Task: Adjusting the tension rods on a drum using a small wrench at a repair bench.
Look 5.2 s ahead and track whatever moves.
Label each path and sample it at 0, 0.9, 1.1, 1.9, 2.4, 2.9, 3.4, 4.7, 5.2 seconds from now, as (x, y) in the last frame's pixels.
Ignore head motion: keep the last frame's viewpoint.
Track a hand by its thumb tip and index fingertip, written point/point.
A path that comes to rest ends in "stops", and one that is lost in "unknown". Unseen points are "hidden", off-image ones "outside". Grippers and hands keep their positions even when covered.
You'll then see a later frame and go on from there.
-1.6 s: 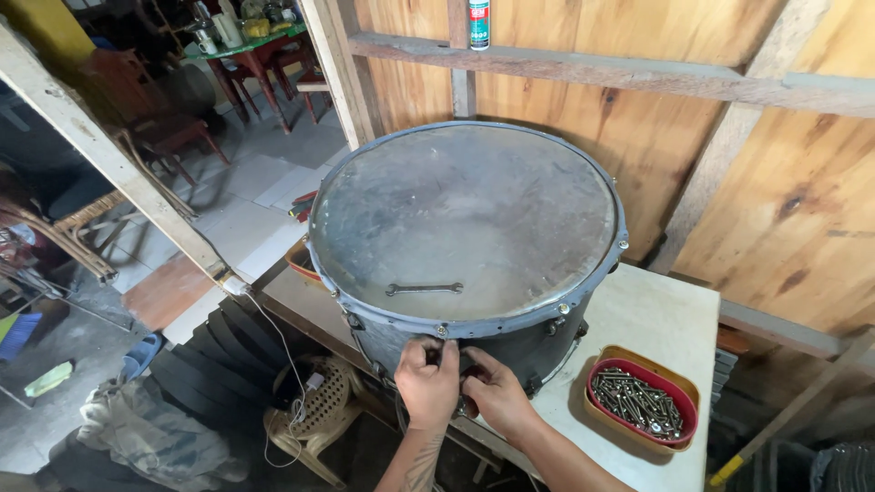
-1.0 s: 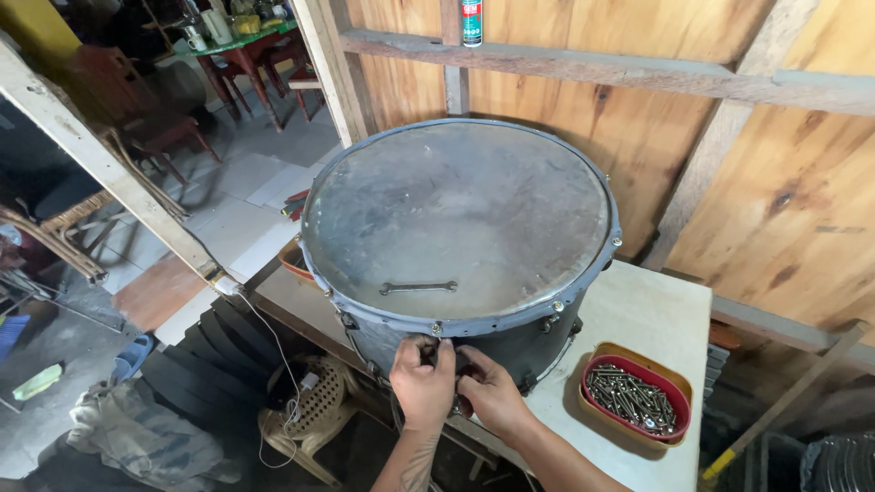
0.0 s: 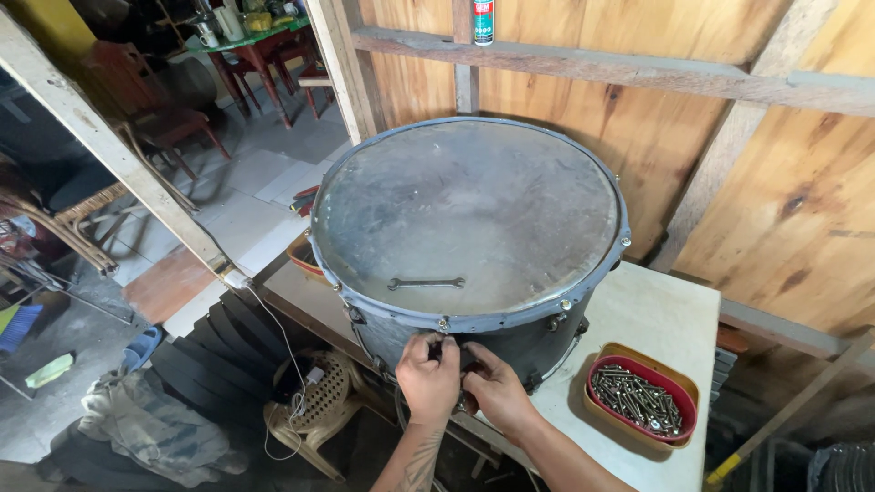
metal tension rod: (443, 329) (443, 328) (444, 328) (443, 328) (443, 327) (443, 327) (445, 330) (450, 321) (528, 361)
left hand: (447, 338)/(443, 344) (450, 337)/(442, 345) (450, 339)/(442, 344) (449, 338)/(443, 345) (449, 338)/(442, 347) (449, 340)/(443, 343) (451, 341)/(439, 342) (448, 318)/(443, 315) (480, 314)/(466, 309)
right hand: (464, 377)/(450, 356) (464, 379)/(461, 345) (466, 378)/(456, 348) (460, 347)/(472, 362) (461, 345)/(470, 358) (458, 343)/(470, 359) (505, 388)/(507, 402) (692, 427)/(690, 430) (657, 387)/(649, 388)

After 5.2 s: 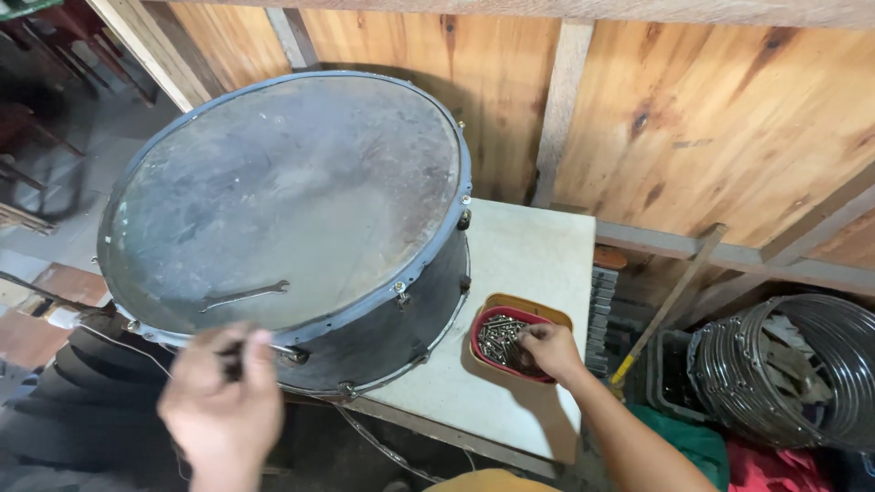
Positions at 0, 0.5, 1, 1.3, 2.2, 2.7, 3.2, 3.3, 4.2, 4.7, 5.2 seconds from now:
metal tension rod: (364, 357) (452, 372) (464, 352) (505, 337) (496, 338) hidden hidden hidden hidden hidden hidden
metal tension rod: hidden hidden hidden (512, 312) (534, 308) (551, 317) (457, 366) (415, 383) (224, 353) (210, 356) (298, 394)
left hand: (266, 334)/(249, 333) (450, 365)/(450, 359) (459, 341)/(459, 341) (516, 337)/(513, 329) (510, 332)/(511, 326) (506, 329)/(499, 312) (452, 382)/(452, 375) (404, 392)/(405, 380) (223, 350)/(220, 346) (203, 345)/(192, 344) (279, 401)/(276, 392)
right hand: (524, 335)/(519, 337) (510, 335)/(507, 336) (513, 332)/(511, 335) (519, 315)/(516, 314) (540, 313)/(529, 313) (568, 330)/(561, 334) (466, 370)/(472, 377) (434, 380)/(430, 383) (297, 365)/(315, 379) (323, 358)/(316, 363) (319, 381)/(315, 384)

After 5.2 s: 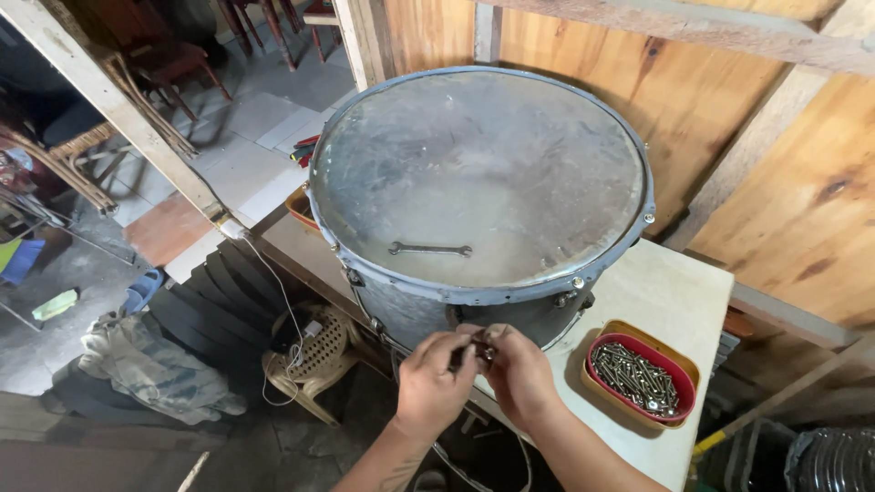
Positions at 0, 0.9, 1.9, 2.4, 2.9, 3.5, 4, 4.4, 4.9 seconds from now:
metal tension rod: (477, 346) (426, 297) (448, 296) stops
left hand: (466, 347)/(465, 338) (410, 296)/(408, 288) (451, 293)/(444, 295) (450, 304)/(449, 303) (449, 314)/(438, 314) (451, 307)/(443, 317) (451, 309)/(440, 317) (455, 307)/(445, 321) (452, 310)/(445, 313)
right hand: (491, 341)/(488, 342) (495, 341)/(491, 346) (460, 317)/(468, 331) (459, 318)/(469, 332) (462, 323)/(478, 339) (460, 320)/(476, 338) (469, 332)/(472, 335) (468, 326)/(477, 338) (469, 330)/(482, 346)

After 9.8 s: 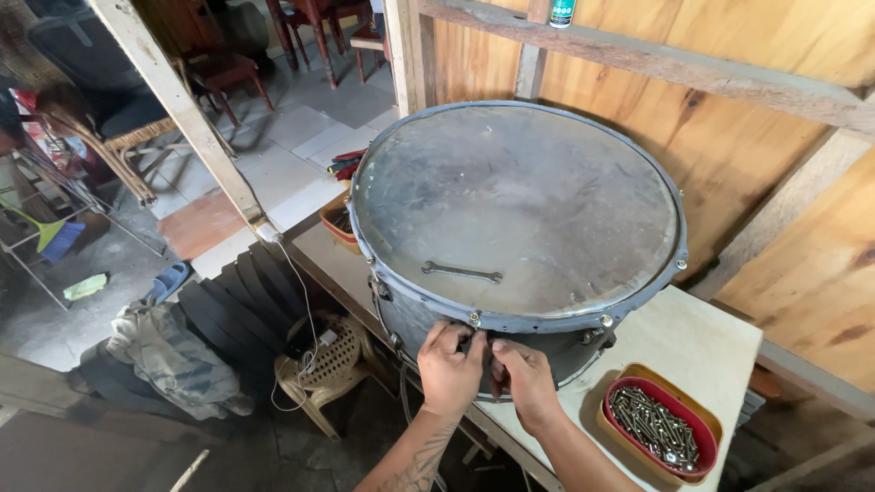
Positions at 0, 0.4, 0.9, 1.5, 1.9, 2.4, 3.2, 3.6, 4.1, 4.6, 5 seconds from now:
right hand: (497, 345)/(506, 375) (509, 337)/(496, 362) (511, 332)/(502, 362) (512, 331)/(495, 352) stops

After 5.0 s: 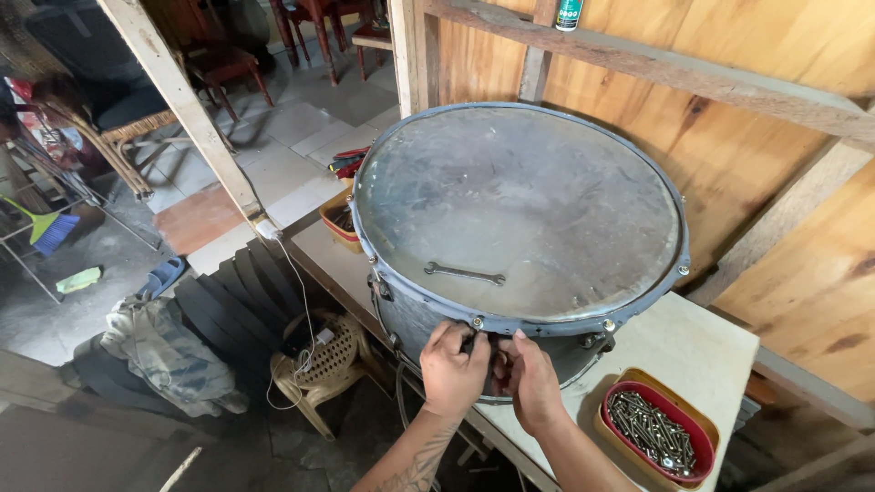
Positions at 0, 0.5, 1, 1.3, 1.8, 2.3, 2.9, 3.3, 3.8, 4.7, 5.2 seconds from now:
small open-end wrench: (465, 273) (465, 273) (465, 273) (465, 273) (465, 273) (475, 273) (486, 313) (500, 363) (519, 351) (451, 315) hidden
left hand: (479, 334)/(472, 335) (482, 333)/(473, 337) (483, 334)/(473, 334) (484, 335)/(471, 335) (478, 334)/(474, 341) (453, 282)/(471, 271) (495, 329)/(490, 311) (498, 343)/(497, 344) (507, 334)/(510, 336) (450, 327)/(451, 318) (483, 319)/(471, 318)
right hand: (517, 332)/(499, 357) (519, 330)/(497, 355) (529, 325)/(511, 357) (528, 324)/(505, 352) (521, 321)/(506, 350) (534, 300)/(488, 344) (529, 305)/(490, 339) (525, 307)/(507, 340) (526, 308)/(516, 339) (525, 308)/(486, 339) (525, 305)/(489, 337)

